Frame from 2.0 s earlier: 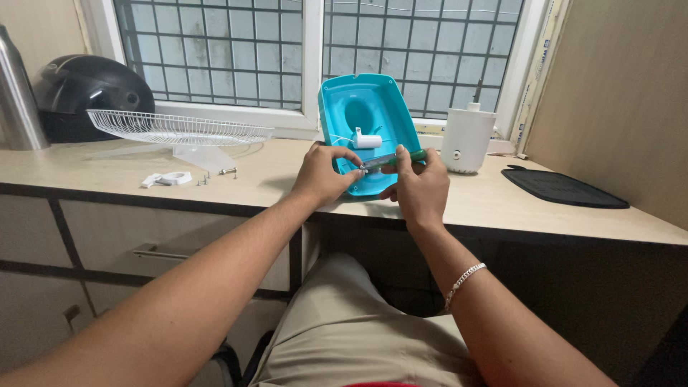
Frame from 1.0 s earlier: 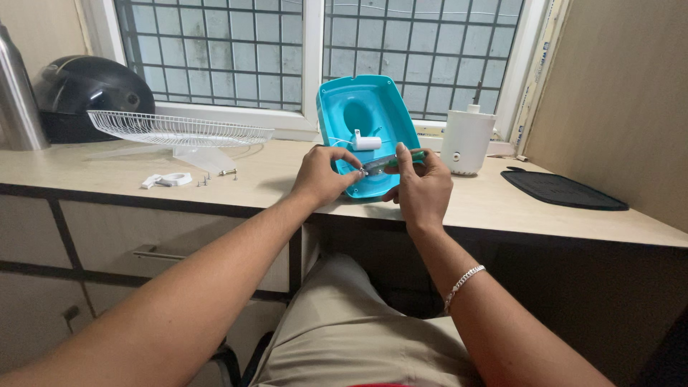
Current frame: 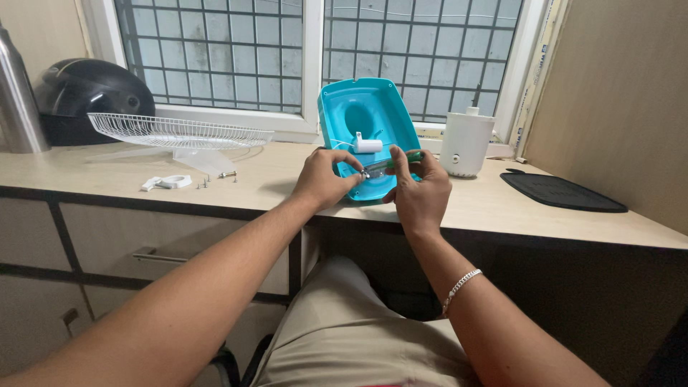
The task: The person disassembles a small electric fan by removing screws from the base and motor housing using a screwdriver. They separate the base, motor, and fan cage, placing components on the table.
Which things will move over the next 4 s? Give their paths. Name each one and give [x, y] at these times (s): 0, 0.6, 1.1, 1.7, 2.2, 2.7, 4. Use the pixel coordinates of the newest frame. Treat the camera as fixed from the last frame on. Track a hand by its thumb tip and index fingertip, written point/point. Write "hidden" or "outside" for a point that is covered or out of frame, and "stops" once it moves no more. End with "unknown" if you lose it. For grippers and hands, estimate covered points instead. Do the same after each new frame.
left hand: [360, 179]/[357, 173] [359, 178]/[357, 172] [360, 178]/[359, 171] [362, 178]/[359, 170] [363, 178]/[360, 171] [363, 179]/[361, 172] [344, 147]/[330, 130]
right hand: [391, 148]/[392, 162] [388, 153]/[392, 162] [388, 152]/[394, 163] [383, 157]/[394, 162] [379, 155]/[388, 157] [391, 165]/[396, 145] [395, 158]/[403, 140]

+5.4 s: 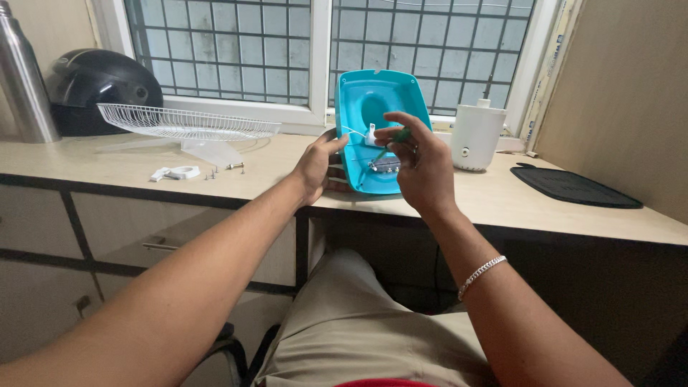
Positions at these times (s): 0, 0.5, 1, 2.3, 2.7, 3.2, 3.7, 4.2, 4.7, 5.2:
green-handled screwdriver: [396, 142] [395, 139] [401, 142] [441, 153] [435, 153] [414, 151] stops
left hand: [348, 136]/[351, 130] [347, 134]/[352, 130] [353, 136]/[360, 140] [363, 162]/[352, 146] stops
right hand: [392, 146]/[387, 118] [388, 142]/[403, 107] [396, 151]/[408, 118] [432, 146]/[457, 138] [425, 149]/[449, 144] [397, 146]/[421, 143] [398, 149]/[419, 143] [394, 149]/[416, 143] stops

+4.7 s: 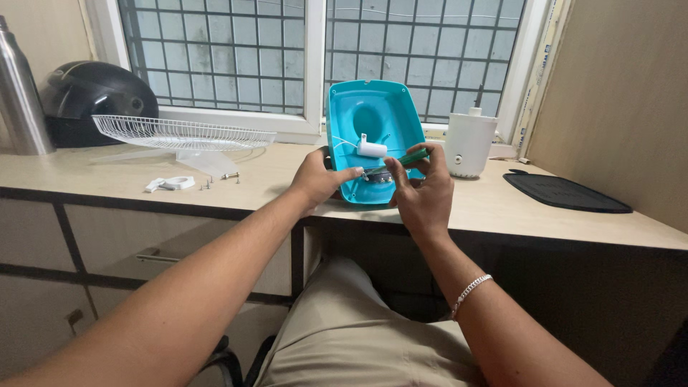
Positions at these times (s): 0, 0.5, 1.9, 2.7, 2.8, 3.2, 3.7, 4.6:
green-handled screwdriver: [404, 160] [402, 161] [390, 163] [386, 162] [391, 160] [426, 167] stops
left hand: [358, 173]/[346, 157] [359, 172]/[347, 156] [358, 172]/[349, 156] [361, 171]/[351, 155] [361, 171]/[352, 154] [365, 176]/[369, 147] [367, 181]/[363, 178] [366, 180]/[363, 173]
right hand: [386, 160]/[408, 154] [385, 160]/[408, 152] [378, 172]/[393, 142] [371, 173]/[379, 137] [382, 170]/[398, 135] [410, 156]/[411, 161] [414, 143]/[410, 168] [414, 146]/[403, 166]

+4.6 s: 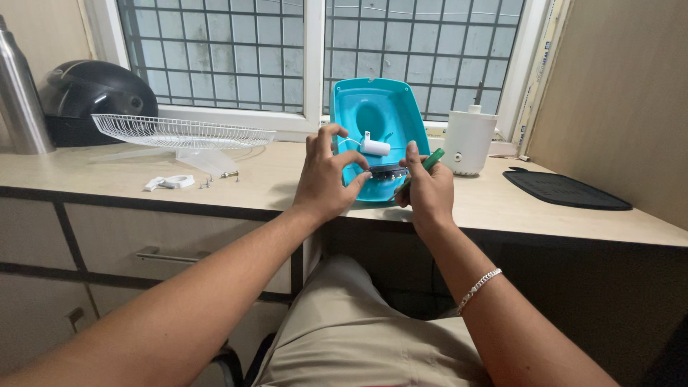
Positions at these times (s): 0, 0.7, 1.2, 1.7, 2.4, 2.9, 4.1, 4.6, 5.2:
teal plastic fan base: [378, 139] [364, 138] [362, 137] [364, 139] [378, 137] stops
green-handled screwdriver: [426, 166] [435, 164] [443, 183] [449, 197] stops
small metal screw: hidden hidden hidden hidden hidden [363, 168] [352, 160] [286, 170] [225, 180]
left hand: [365, 180]/[362, 172] [349, 177]/[348, 172] [336, 171]/[338, 168] [340, 173]/[342, 169] [352, 178]/[357, 160] [353, 173]/[348, 157] [352, 167]/[348, 165] [241, 168]/[235, 165] [231, 182]/[224, 180]
right hand: [413, 144]/[402, 165] [432, 141]/[410, 164] [422, 199]/[430, 176] [390, 164]/[391, 152] [363, 169]/[360, 161] [365, 160]/[371, 157] [354, 159]/[358, 165] [287, 182]/[283, 154] [271, 196]/[274, 191]

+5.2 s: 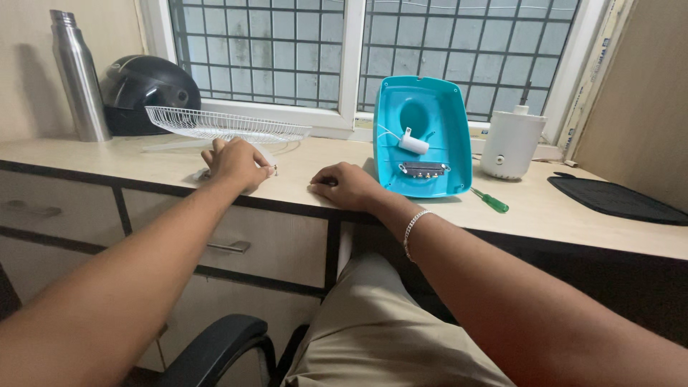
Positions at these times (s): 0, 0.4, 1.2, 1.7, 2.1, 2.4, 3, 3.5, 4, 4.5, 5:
black switch block with white buttons: [425, 169] [425, 169] [425, 169] [428, 170] [429, 172] [427, 171] [428, 170] [429, 168] [500, 146] [584, 147] [608, 163]
left hand: [274, 175]/[267, 172] [274, 174]/[266, 168] [408, 176]/[371, 105] [400, 178]/[395, 166] [401, 175]/[396, 165] [399, 174]/[396, 164] [402, 171]/[398, 164] [405, 163]/[398, 161] [474, 144]/[465, 140] [556, 138]/[540, 142] [580, 167]/[581, 160]
right hand: [312, 189]/[315, 185] [315, 189]/[317, 186] [460, 163]/[460, 151] [445, 171]/[448, 169] [447, 170]/[448, 167] [446, 170]/[448, 169] [442, 172]/[446, 166] [438, 174]/[441, 165] [497, 158]/[493, 151] [581, 158]/[578, 158] [622, 170]/[628, 169]

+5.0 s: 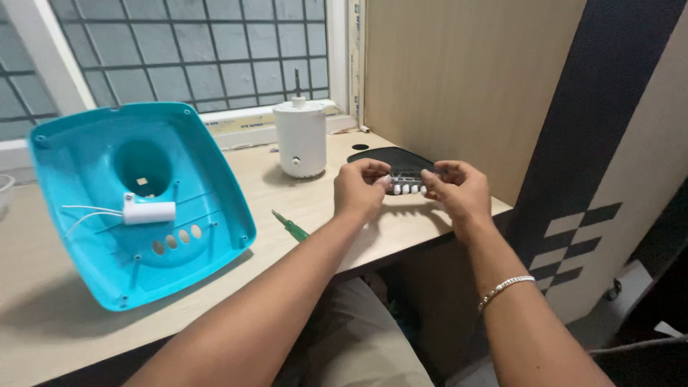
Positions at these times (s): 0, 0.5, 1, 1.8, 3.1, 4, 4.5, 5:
teal plastic fan base: [145, 204] [145, 204] [145, 204] [145, 204] [163, 199] [138, 209] [126, 210] [108, 208]
green-handled screwdriver: [291, 227] [291, 227] [291, 227] [291, 227] hidden [193, 168] [166, 131] [112, 178]
black switch block with white buttons: [406, 183] [433, 180] [449, 185] [449, 239] stops
left hand: [388, 179]/[388, 170] [417, 184]/[412, 184] [433, 189]/[429, 191] [382, 223]/[383, 218] [153, 227]/[121, 204] [102, 224]/[104, 202] [110, 221]/[100, 198] [99, 230]/[79, 202]
right hand: [427, 174]/[434, 168] [446, 173]/[452, 170] [467, 179]/[471, 184] [385, 194]/[389, 201] [278, 244]/[277, 235] [136, 173]/[167, 163] [117, 116]/[148, 131] [58, 181]/[99, 168]

